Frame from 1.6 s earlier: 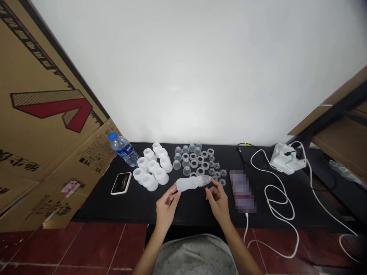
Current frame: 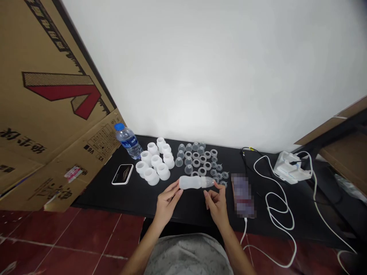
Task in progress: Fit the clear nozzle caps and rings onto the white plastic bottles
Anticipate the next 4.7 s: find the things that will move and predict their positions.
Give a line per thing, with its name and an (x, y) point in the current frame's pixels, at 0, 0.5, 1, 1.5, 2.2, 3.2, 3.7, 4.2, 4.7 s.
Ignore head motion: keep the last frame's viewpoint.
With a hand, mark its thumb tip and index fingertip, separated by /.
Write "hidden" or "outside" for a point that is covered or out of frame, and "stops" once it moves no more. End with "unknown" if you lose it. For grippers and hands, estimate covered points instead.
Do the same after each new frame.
white plastic bottle with clear cap: (196, 183) (197, 190) (199, 194) (188, 196) (179, 178) (180, 176) (182, 177) (175, 169) (173, 169)
left hand: (181, 190)/(183, 183) (183, 194)/(182, 182) (188, 204)/(187, 189) (191, 201)/(191, 191) (184, 186)/(177, 179) (184, 182)/(178, 167) (184, 180)/(185, 167) (177, 170)/(175, 157) (190, 188)/(195, 180)
right hand: (206, 191)/(211, 187) (215, 190)/(212, 187) (216, 189)/(212, 192) (201, 199)/(195, 192) (202, 195)/(196, 194) (202, 193)/(196, 193) (203, 193)/(196, 193) (203, 193)/(196, 193) (209, 189)/(205, 186)

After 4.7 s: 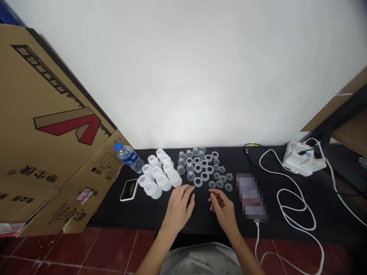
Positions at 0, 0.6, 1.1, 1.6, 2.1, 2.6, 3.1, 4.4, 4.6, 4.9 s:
white plastic bottle: (163, 183) (163, 183) (163, 183) (163, 183) (163, 183) (163, 183) (163, 183) (163, 183) (165, 186) (181, 202)
translucent screw ring: (198, 182) (194, 193) (197, 195) (197, 196) (197, 195) (200, 194) (200, 199) stops
clear nozzle tip: (212, 184) (205, 192) (199, 194) (197, 196) (196, 195) (198, 195) (198, 199) (195, 192) stops
left hand: (192, 196)/(196, 187) (192, 198)/(193, 198) (195, 201)/(195, 200) (196, 203)/(195, 192) (197, 202)/(195, 192) (202, 202)/(198, 193) (195, 204)/(197, 198) (172, 194)/(166, 181) (166, 192)/(166, 185) (176, 202)/(178, 200)
right hand: (212, 195)/(209, 192) (207, 190)/(205, 190) (201, 198)/(199, 190) (201, 198)/(201, 187) (199, 208)/(199, 188) (201, 206)/(200, 188) (202, 201)/(200, 195) (197, 201)/(197, 189) stops

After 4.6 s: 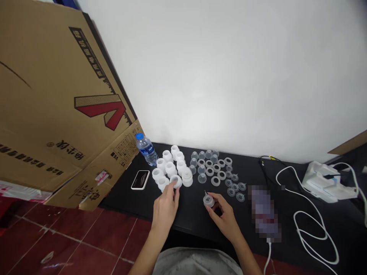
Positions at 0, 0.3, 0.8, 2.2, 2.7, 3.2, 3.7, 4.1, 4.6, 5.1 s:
white plastic bottle: (176, 183) (192, 202) (199, 206) (196, 210) (201, 207) (201, 207) (204, 203) (204, 203) (206, 205) (208, 208)
translucent screw ring: (209, 202) (208, 200) (212, 197) (210, 210) (217, 205) (215, 205) (219, 201) (219, 200) (217, 198) (222, 204)
clear nozzle tip: (207, 196) (208, 197) (212, 197) (216, 210) (222, 205) (221, 204) (224, 199) (224, 199) (222, 196) (227, 202)
left hand: (178, 189)/(179, 182) (188, 202)/(190, 199) (203, 211)/(197, 199) (192, 194)/(193, 210) (203, 208)/(201, 201) (202, 211)/(200, 201) (203, 209)/(199, 195) (203, 210)/(199, 196) (206, 214)/(203, 203) (206, 215)/(205, 203)
right hand: (208, 205)/(207, 194) (208, 205)/(207, 194) (211, 203)/(212, 191) (208, 219)/(208, 203) (232, 203)/(218, 206) (219, 206)/(214, 197) (223, 201)/(217, 195) (221, 200)/(217, 195) (222, 198)/(224, 205) (224, 203)/(218, 199)

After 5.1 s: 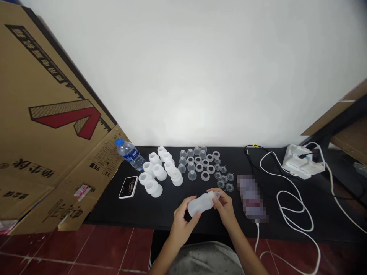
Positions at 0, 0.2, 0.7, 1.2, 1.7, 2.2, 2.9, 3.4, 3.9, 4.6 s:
white plastic bottle: (200, 204) (201, 205) (188, 200) (186, 200) (186, 199) (188, 196) (194, 199) (195, 199) (197, 202) (196, 202)
translucent screw ring: (212, 198) (210, 195) (185, 186) (183, 186) (185, 185) (195, 184) (205, 192) stops
clear nozzle tip: (217, 195) (215, 192) (183, 181) (180, 181) (185, 179) (198, 179) (210, 188) (210, 188) (209, 186) (207, 186)
clear dome cap: (192, 175) (192, 175) (192, 175) (191, 176) (202, 192) (206, 192) (216, 185) (211, 187) (210, 185) (207, 186)
left hand: (198, 211)/(196, 199) (203, 215)/(200, 201) (195, 206)/(185, 189) (192, 206)/(183, 189) (190, 204)/(185, 194) (189, 203)/(183, 194) (193, 203)/(190, 193) (194, 203)/(191, 193) (200, 209)/(193, 199) (199, 208)/(193, 201)
right hand: (213, 196)/(208, 193) (211, 193)/(207, 191) (200, 199)/(194, 190) (199, 191)/(191, 174) (202, 196)/(200, 188) (207, 192)/(207, 187) (222, 183)/(223, 186) (215, 187)/(214, 183) (203, 200)/(212, 181) (203, 205)/(209, 181)

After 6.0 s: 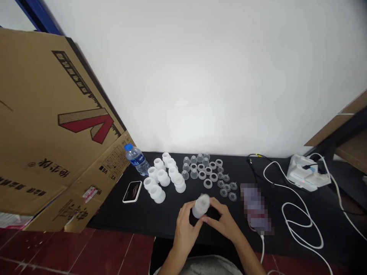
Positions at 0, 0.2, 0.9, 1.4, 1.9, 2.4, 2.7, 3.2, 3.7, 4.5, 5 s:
white plastic bottle: (200, 208) (196, 207) (173, 194) stops
translucent screw ring: (203, 202) (197, 204) (172, 191) stops
clear nozzle tip: (204, 200) (197, 202) (171, 190) stops
clear dome cap: (204, 200) (197, 202) (171, 190) stops
translucent screw ring: (208, 183) (208, 183) (208, 183) (200, 194) (201, 205) (198, 203) (196, 202) (198, 197) (201, 198) (204, 201) (204, 200)
clear nozzle tip: (224, 192) (224, 192) (224, 192) (224, 192) (225, 195) (206, 200) (206, 200) (215, 196) (211, 198) (205, 200) (205, 200)
left hand: (201, 214)/(198, 204) (198, 212)/(194, 204) (179, 208)/(168, 195) (198, 213)/(203, 198) (198, 211)/(202, 210) (197, 209)/(198, 208) (195, 207)/(197, 206) (196, 198)/(197, 201) (201, 203)/(199, 202) (205, 206)/(200, 201) (201, 204)/(203, 200)
right hand: (203, 218)/(202, 196) (201, 218)/(198, 201) (208, 202)/(205, 199) (209, 201)/(206, 197) (224, 193)/(221, 192) (207, 202)/(206, 194) (206, 201)/(205, 196) (214, 196)/(212, 189) (212, 199)/(210, 189) (209, 206)/(205, 194) (208, 205)/(205, 196)

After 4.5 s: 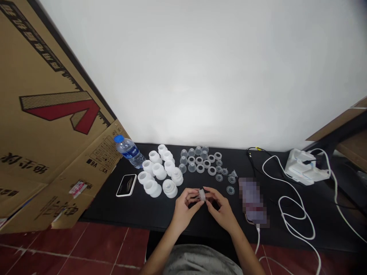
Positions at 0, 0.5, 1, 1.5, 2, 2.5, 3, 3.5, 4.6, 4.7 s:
left hand: (203, 201)/(198, 195) (199, 199)/(201, 195) (201, 199)/(202, 200) (199, 198)/(200, 200) (201, 200)/(201, 202) (200, 198)/(201, 201) (201, 198)/(202, 202) (201, 199)/(202, 202) (201, 199)/(204, 198) (200, 202)/(204, 197)
right hand: (208, 201)/(203, 189) (206, 200)/(203, 190) (204, 201)/(204, 192) (206, 198)/(204, 199) (203, 202)/(202, 188) (205, 200)/(201, 189) (208, 196)/(202, 189) (208, 196)/(203, 190) (207, 200)/(205, 192) (207, 201)/(205, 192)

